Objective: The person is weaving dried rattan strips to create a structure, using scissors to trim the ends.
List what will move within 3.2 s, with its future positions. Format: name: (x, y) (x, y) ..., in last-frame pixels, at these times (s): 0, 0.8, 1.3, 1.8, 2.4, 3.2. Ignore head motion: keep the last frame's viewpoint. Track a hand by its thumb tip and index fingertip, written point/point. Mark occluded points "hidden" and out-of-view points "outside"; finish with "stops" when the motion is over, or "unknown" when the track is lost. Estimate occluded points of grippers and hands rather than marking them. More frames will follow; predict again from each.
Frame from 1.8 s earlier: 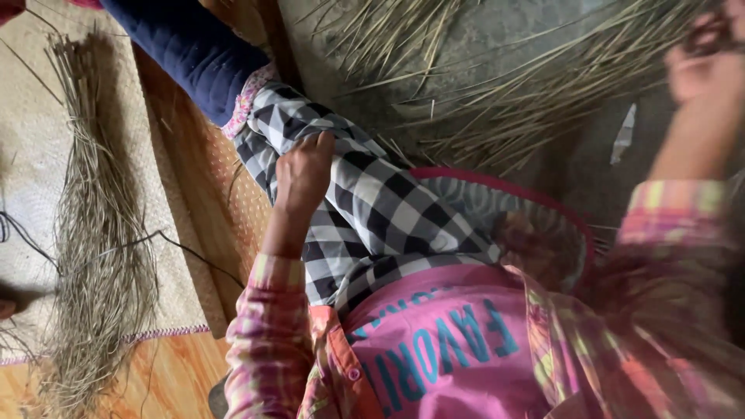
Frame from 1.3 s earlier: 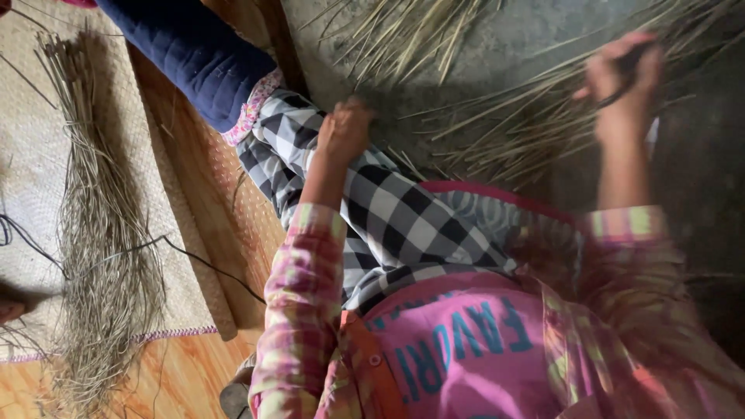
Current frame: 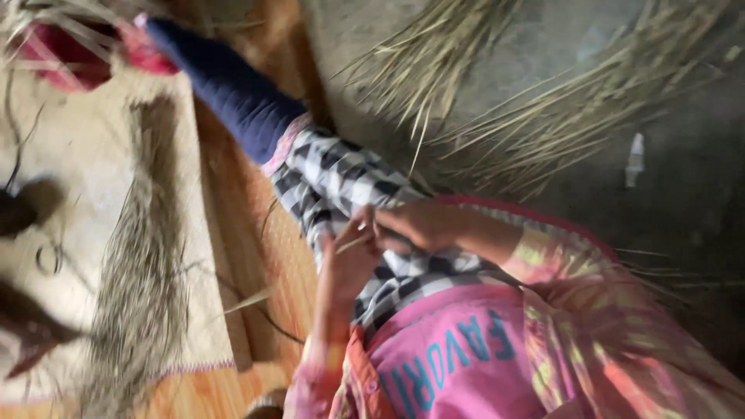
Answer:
dark-handled scissors: (396, 237) (463, 258) (480, 249) (437, 187) (414, 214) (667, 228)
long folded rattan strip: (355, 242) (335, 246) (345, 248) (382, 210) (366, 155) (395, 166)
left hand: (329, 229)/(359, 209) (208, 203)/(216, 197) (197, 213)/(208, 205) (340, 193)/(322, 171) (364, 189)/(362, 196) (380, 201)/(385, 198)
right hand: (385, 245)/(380, 229) (470, 286)/(434, 275) (489, 273)/(454, 265) (442, 215)/(433, 199) (431, 231)/(402, 224) (653, 244)/(669, 234)

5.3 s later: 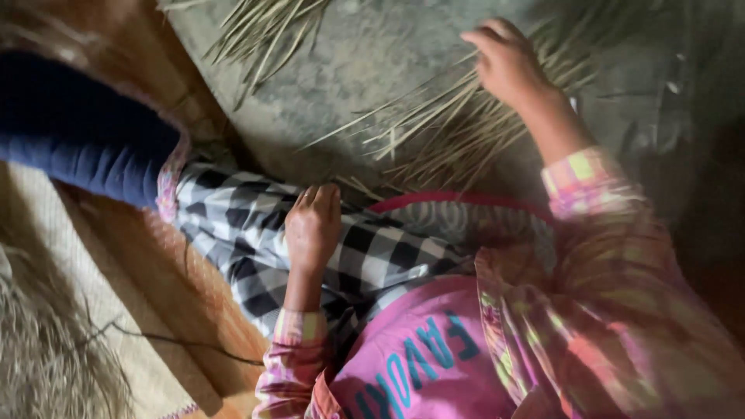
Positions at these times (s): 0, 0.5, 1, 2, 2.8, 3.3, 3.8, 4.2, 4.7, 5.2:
loose bundle of dried rattan strips: (270, 26) outside outside outside hidden hidden hidden hidden hidden hidden
bundle of pale rattan strips: (489, 111) (489, 111) (489, 111) (489, 111) (489, 111) (473, 77) (396, 47) (333, 92) (254, 147) (427, 79)
left hand: (337, 191)/(336, 190) (338, 180)/(336, 184) (334, 185)/(335, 177) (336, 181)/(337, 174) (326, 186)/(327, 181) (317, 189)/(317, 182) (312, 187)/(311, 179) (358, 178)/(326, 146) (346, 171)/(288, 142) (325, 173)/(297, 149)

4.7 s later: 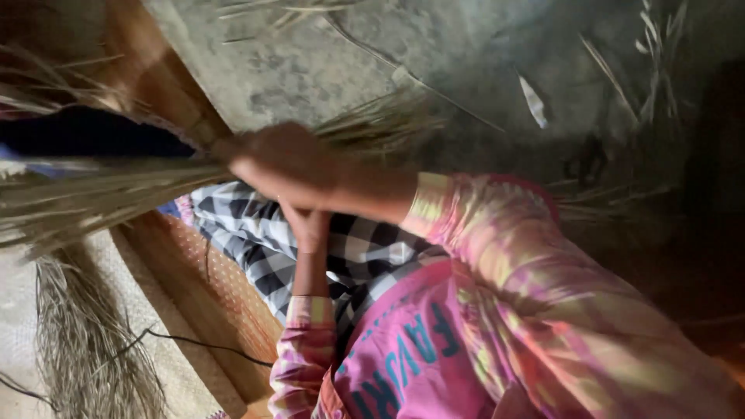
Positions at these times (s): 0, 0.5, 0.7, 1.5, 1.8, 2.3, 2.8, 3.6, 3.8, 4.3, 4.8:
bundle of pale rattan strips: (233, 165) (406, 90) (379, 135) (285, 115) (273, 140) stops
pair of pale rattan strips: hidden hidden hidden hidden hidden hidden (283, 175) (312, 191) (289, 188) (292, 185) (302, 177)
left hand: (338, 183)/(280, 159) (318, 187)/(289, 165) (315, 187)/(285, 166) (309, 181)/(291, 164) (312, 183)/(294, 165) (308, 184)/(308, 172) (316, 185)/(320, 176) (297, 185)/(299, 175) (273, 186)/(280, 175) (289, 184)/(296, 172) (311, 188)/(314, 184)
right hand: (237, 177)/(230, 166) (411, 95)/(421, 87) (384, 134)/(389, 131) (343, 118)/(344, 117) (339, 183)/(342, 171) (349, 90)/(347, 90) (319, 193)/(318, 189) (328, 198)/(334, 199) (328, 132)/(325, 133) (320, 161)/(321, 164) (298, 181)/(297, 164)

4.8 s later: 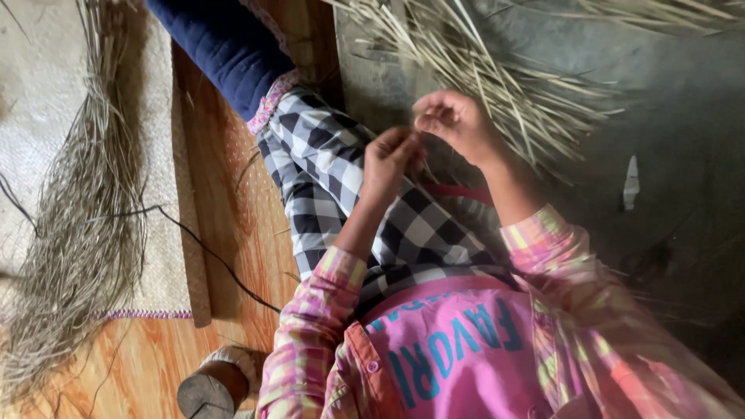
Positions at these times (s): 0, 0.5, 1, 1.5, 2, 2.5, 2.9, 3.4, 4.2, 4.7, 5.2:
pair of pale rattan strips: (414, 122) (441, 98) (398, 144) (400, 146) (382, 170) (385, 141) (357, 156) (348, 166) (363, 159) stops
single pale rattan strip: hidden hidden hidden hidden hidden hidden (459, 73) (451, 89) (392, 142) (381, 161) (381, 159)
left hand: (415, 136)/(418, 135) (306, 207)/(301, 200) (361, 199)/(366, 197) (365, 233)/(369, 214) (373, 204)/(377, 198) (364, 187)/(368, 184) (357, 172)/(358, 159) (347, 167)/(346, 153) (366, 159)/(368, 158) (355, 154)/(360, 163) (358, 155)/(366, 154)
right hand: (414, 122)/(418, 107) (416, 104)/(417, 106) (384, 138)/(384, 139) (386, 144)/(390, 143) (368, 179)/(371, 173) (388, 113)/(386, 110) (441, 95)/(446, 95) (453, 81)/(444, 77) (405, 149)/(405, 142) (411, 164)/(412, 159) (420, 162)/(417, 163)

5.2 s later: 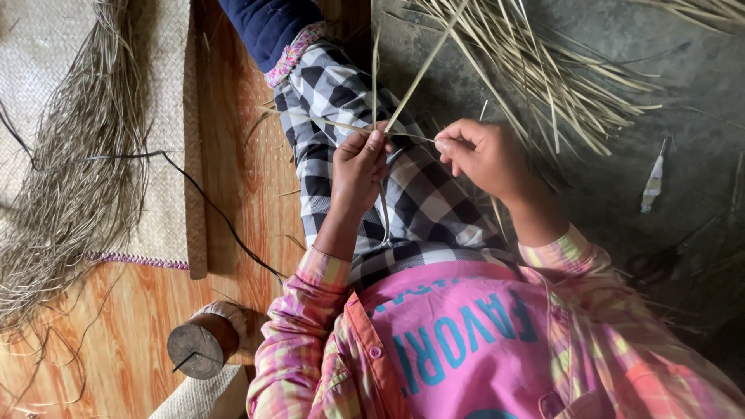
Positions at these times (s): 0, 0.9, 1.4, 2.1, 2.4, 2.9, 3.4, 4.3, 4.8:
pair of pale rattan strips: (378, 134) (389, 133) (402, 141) (352, 120) (349, 118) (390, 116) (412, 132) (409, 134) (381, 148)
single pale rattan strip: (402, 135) (516, 87) (396, 133) (358, 118) (349, 117) (377, 119) (386, 129) (378, 127) (370, 125)
left hand: (377, 129)/(386, 129) (391, 144)/(390, 132) (404, 146)/(404, 140) (353, 120)/(351, 122) (350, 117)/(348, 121) (392, 126)/(389, 127) (410, 141)/(409, 141) (408, 135)/(407, 138) (398, 133)/(397, 132)
right hand: (444, 143)/(440, 143) (517, 78)/(517, 74) (424, 139)/(420, 133) (481, 107)/(475, 103) (484, 87)/(480, 87) (412, 125)/(412, 124) (408, 129)/(423, 126) (430, 120)/(437, 110) (382, 174)/(386, 172)

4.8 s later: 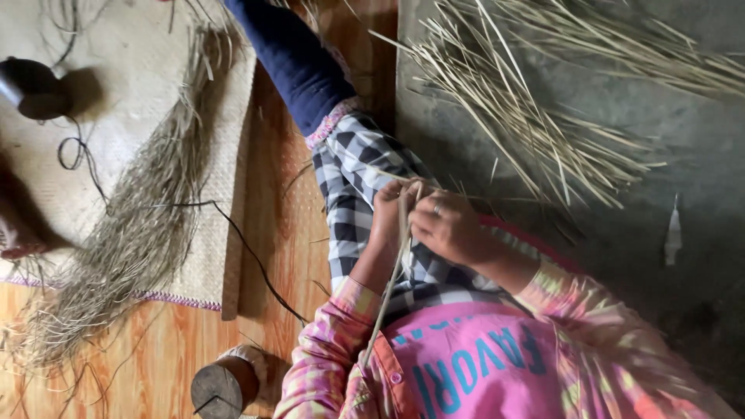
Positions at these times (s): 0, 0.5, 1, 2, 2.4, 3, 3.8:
pair of pale rattan strips: (405, 198) (396, 172) (418, 194) (399, 185) (392, 183) (387, 163) (402, 173)
single pale rattan strip: (396, 178) (374, 159) (426, 200) (412, 190) (410, 186) (406, 177) (374, 159)
single pale rattan strip: hidden hidden hidden (511, 120) (516, 90) (520, 101) (380, 167)
left hand: (420, 186)/(420, 185) (393, 176)/(392, 176) (416, 193)/(418, 194) (400, 183)/(399, 187) (394, 177)/(395, 180) (391, 162)/(389, 158) (408, 170)/(405, 173)
right hand: (405, 219)/(408, 218) (440, 256)/(434, 252) (496, 154)/(503, 150) (507, 144)/(510, 138) (517, 130)/(521, 129) (509, 126)/(515, 114) (411, 170)/(408, 168)

